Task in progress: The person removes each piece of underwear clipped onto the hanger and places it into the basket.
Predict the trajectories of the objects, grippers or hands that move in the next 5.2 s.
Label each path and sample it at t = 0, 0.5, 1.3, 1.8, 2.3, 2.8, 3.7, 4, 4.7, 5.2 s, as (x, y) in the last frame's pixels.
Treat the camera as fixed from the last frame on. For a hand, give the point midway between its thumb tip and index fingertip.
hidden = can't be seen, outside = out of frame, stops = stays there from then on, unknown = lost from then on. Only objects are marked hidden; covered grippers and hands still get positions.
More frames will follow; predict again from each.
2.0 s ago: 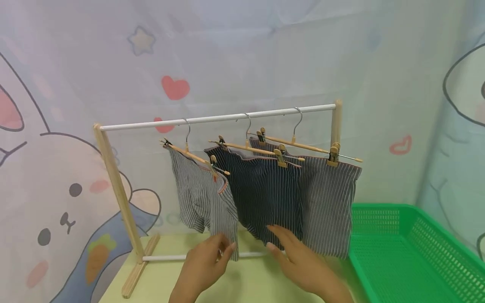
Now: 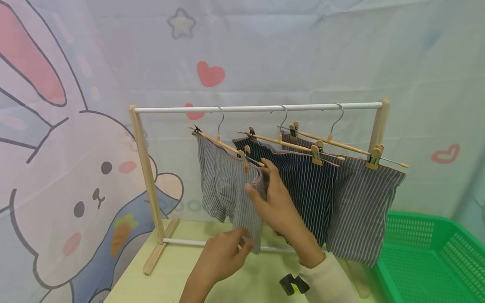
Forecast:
wooden clip hanger: (218, 142) (218, 142) (218, 142) (218, 142) (217, 142) (217, 143) (220, 138) (223, 137) (224, 135) (229, 150)
light gray striped underwear: (229, 187) (229, 187) (229, 187) (229, 187) (228, 190) (229, 190) (231, 188) (232, 188) (232, 185) (238, 199)
right hand: (260, 170) (257, 165) (255, 157) (252, 158) (249, 162) (249, 160) (250, 158) (251, 153) (255, 154) (260, 168)

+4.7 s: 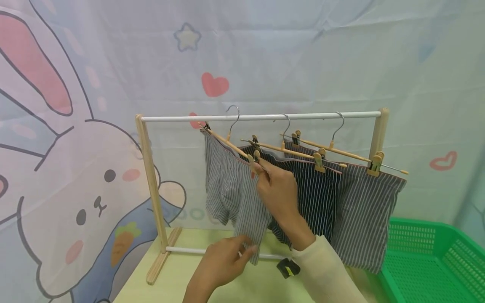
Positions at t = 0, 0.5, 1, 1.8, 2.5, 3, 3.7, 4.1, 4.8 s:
wooden clip hanger: (229, 143) (234, 158) (239, 178) (242, 186) (245, 196) (246, 200) (246, 206) (248, 213) (259, 219)
light gray striped underwear: (236, 193) (242, 207) (251, 224) (257, 234) (259, 241) (259, 243) (262, 249) (267, 253) (278, 258)
left hand: (261, 241) (262, 236) (258, 228) (255, 224) (254, 222) (252, 222) (246, 220) (248, 217) (244, 213)
right hand: (260, 161) (264, 176) (272, 190) (278, 201) (283, 208) (284, 212) (284, 216) (289, 220) (303, 221)

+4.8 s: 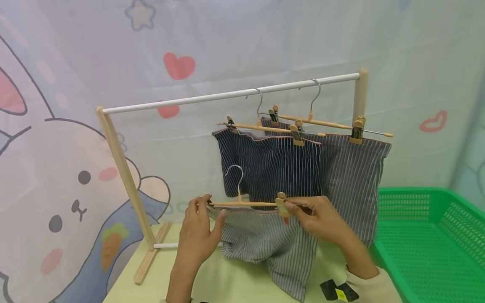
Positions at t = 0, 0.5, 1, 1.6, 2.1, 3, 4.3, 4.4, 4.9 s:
wooden clip hanger: (240, 204) (240, 205) (241, 209) (248, 209) (252, 213) (250, 218) (248, 215) stops
left hand: (228, 200) (214, 196) (214, 201) (217, 203) (221, 205) (230, 219) (227, 217) stops
right hand: (288, 201) (290, 201) (292, 202) (294, 210) (295, 210) (292, 206) (292, 203) stops

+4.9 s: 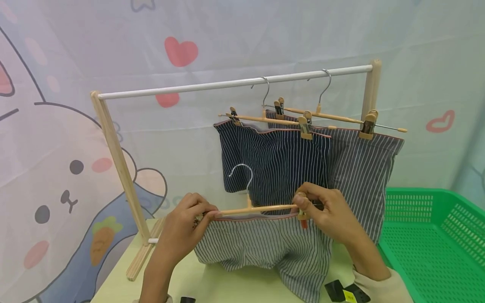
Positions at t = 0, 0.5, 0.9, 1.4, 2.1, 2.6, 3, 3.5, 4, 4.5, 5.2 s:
right hand: (297, 197) (297, 196) (297, 198) (298, 196) (296, 193) (293, 192) (292, 191) (293, 191) (294, 191) (296, 188) (298, 186)

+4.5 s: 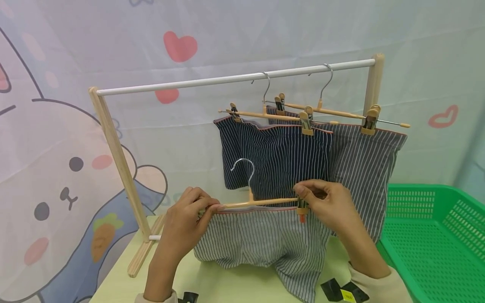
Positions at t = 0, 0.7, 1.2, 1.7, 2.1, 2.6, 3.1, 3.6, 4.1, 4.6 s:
light gray striped underwear: (266, 242) (266, 242) (268, 243) (256, 258) stops
right hand: (297, 184) (299, 182) (300, 182) (301, 182) (301, 180) (300, 181) (297, 181) (296, 184) (289, 197) (290, 200)

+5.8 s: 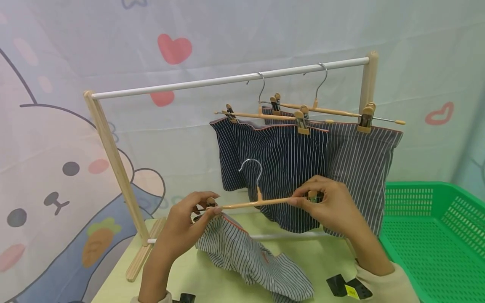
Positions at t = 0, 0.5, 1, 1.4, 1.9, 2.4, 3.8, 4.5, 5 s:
light gray striped underwear: (255, 258) (255, 258) (255, 259) (255, 259) (254, 259) (253, 259) (251, 259) (246, 276) (246, 276)

